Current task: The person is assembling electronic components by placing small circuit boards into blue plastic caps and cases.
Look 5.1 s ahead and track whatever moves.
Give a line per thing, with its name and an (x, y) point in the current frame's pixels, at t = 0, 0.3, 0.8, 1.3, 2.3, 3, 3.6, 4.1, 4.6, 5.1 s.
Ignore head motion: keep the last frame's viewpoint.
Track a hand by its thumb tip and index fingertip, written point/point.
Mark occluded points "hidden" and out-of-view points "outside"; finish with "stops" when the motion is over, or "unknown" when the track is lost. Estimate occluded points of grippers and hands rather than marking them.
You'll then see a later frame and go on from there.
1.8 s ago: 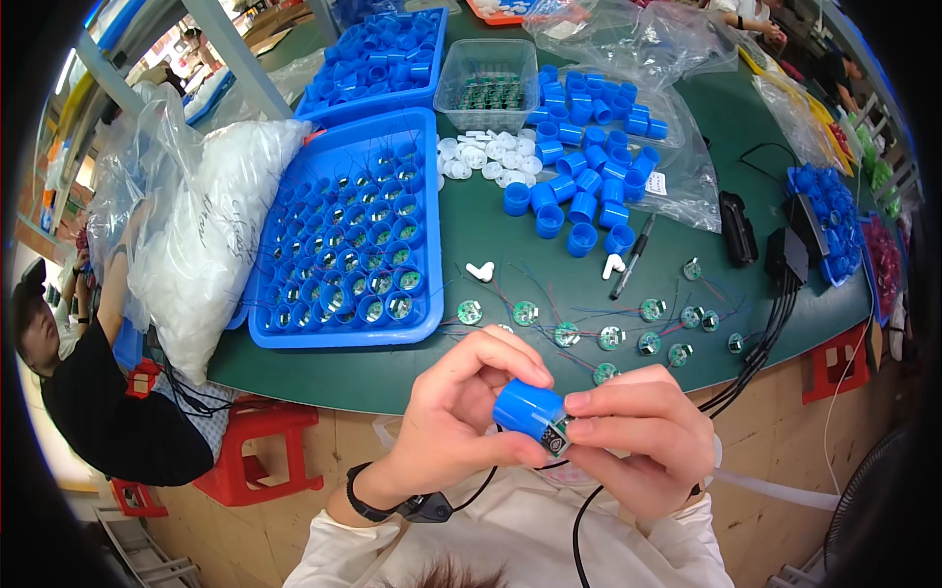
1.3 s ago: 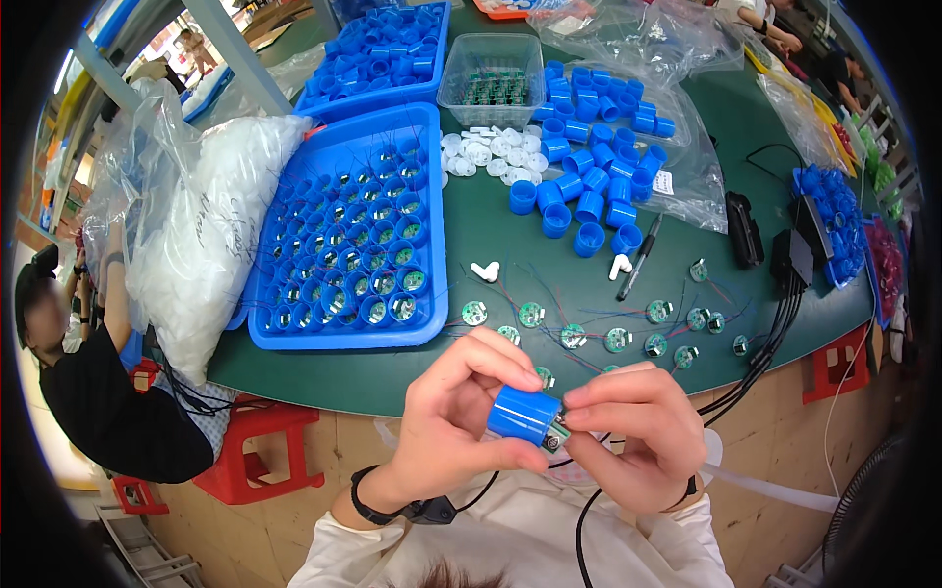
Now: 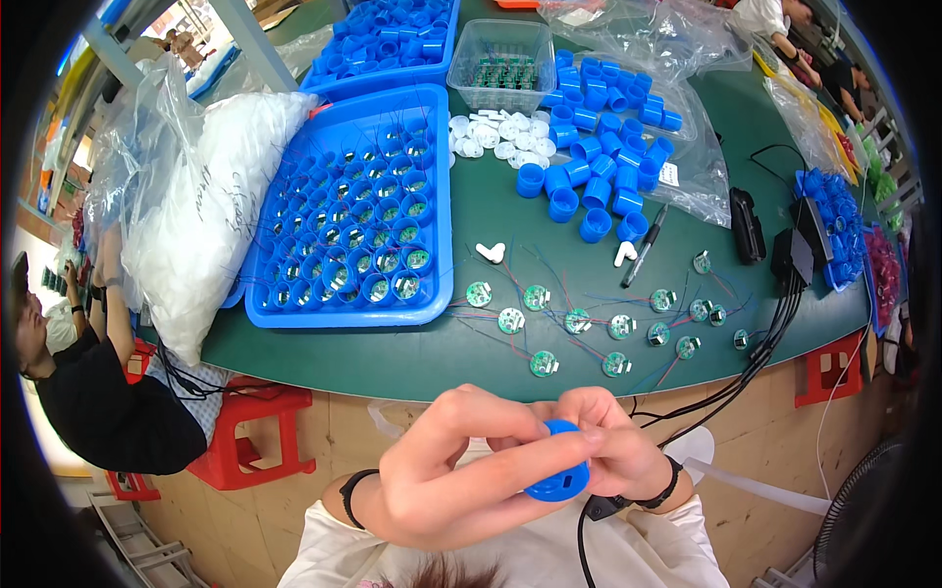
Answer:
blue plastic cap: (556, 463) (558, 454) (552, 445) (556, 454) (532, 456) (461, 416) (318, 279) hidden hidden hidden
left hand: (578, 473)/(589, 443) (573, 461)/(591, 425) (567, 452)/(575, 414) (570, 458)/(577, 425) (566, 456)/(544, 426) (474, 436)/(459, 387) (318, 306)/(301, 304) (323, 302)/(310, 287) outside outside
right hand: (588, 430)/(555, 429) (587, 422)/(550, 422) (587, 421)/(543, 415) (589, 436)/(527, 417) (559, 438)/(513, 445) (561, 399)/(523, 411) (507, 426)/(493, 436) (527, 450)/(508, 453) (583, 441)/(565, 442) (591, 432)/(574, 433)

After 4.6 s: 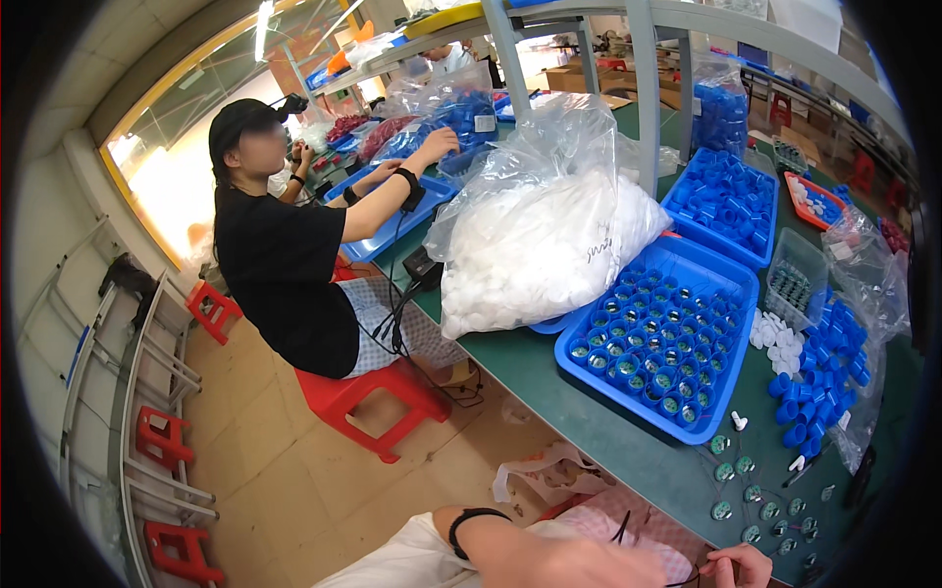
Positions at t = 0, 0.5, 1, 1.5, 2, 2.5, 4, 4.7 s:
left hand: outside outside outside (690, 569)/(716, 541) (717, 532)/(748, 471) (726, 542)/(760, 469) (732, 412)/(754, 405) (749, 424)/(750, 402)
right hand: (719, 563)/(709, 560) (719, 563)/(709, 560) (713, 562)/(705, 558) (746, 540)/(764, 524) (789, 551)/(820, 533) (774, 541)/(829, 516) (794, 476)/(798, 468) unknown

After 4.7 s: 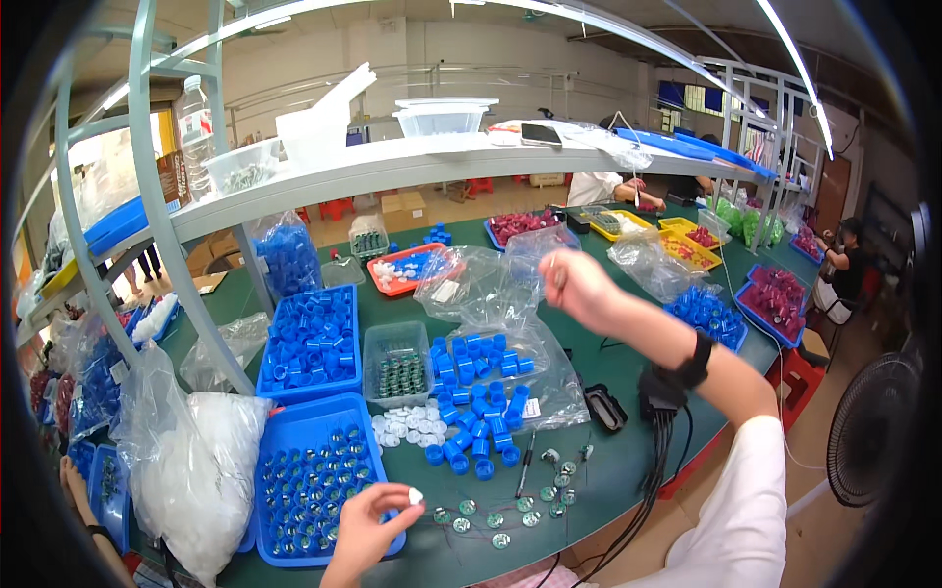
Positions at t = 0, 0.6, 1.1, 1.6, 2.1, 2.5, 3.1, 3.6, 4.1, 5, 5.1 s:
white earbud: (415, 497) (413, 556) (427, 538) (468, 541) (507, 542) (535, 540) (535, 540) (525, 542) (522, 541) (513, 544) (516, 546)
white earbud: hidden hidden hidden hidden (615, 523) (565, 553) (564, 557) (553, 554) (548, 554) (577, 535) (579, 537)
white earbud charging case: (505, 138) (492, 132) (518, 209) (529, 556) (562, 546) (559, 553) (560, 551) stops
left hand: (420, 511)/(410, 495) (404, 559)/(413, 547) (432, 558)/(437, 557) (522, 564)/(508, 538) (562, 562)/(544, 547) (569, 572)/(553, 549) (571, 572)/(550, 548) (559, 565)/(539, 548) stops
right hand: (548, 262)/(538, 271) (479, 137)/(501, 132) (525, 188)/(533, 223) (540, 540)/(544, 545) (602, 535)/(609, 521) (581, 571)/(578, 554) (579, 566)/(576, 556) (565, 561)/(572, 549) (557, 561)/(564, 547) (578, 540)/(582, 526) (572, 541)/(580, 527)

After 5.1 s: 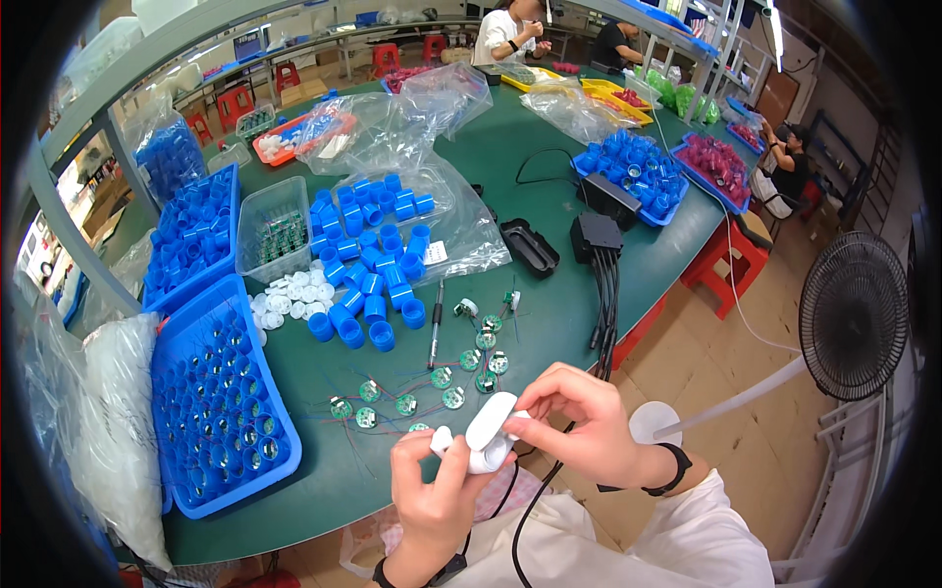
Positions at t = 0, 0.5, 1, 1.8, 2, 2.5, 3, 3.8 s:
white earbud: (440, 440) hidden hidden (500, 445) (498, 457) hidden hidden hidden
white earbud: (518, 419) (544, 496) (523, 482) hidden hidden hidden hidden hidden
white earbud charging case: (490, 434) (526, 483) (505, 474) (501, 454) (502, 452) (464, 443) outside hidden
left hand: (501, 457)/(460, 441) (536, 522)/(515, 464) (503, 504)/(504, 457) (519, 479)/(495, 452) (518, 477)/(493, 453) (476, 461)/(446, 466) (360, 472)/(341, 472) (356, 472)/(349, 480)
right hand: (510, 427)/(516, 404) (508, 451)/(472, 435) (513, 464)/(483, 440) (523, 458)/(510, 438) (530, 452)/(503, 431) (490, 431)/(462, 406) outside (441, 95)/(451, 94)

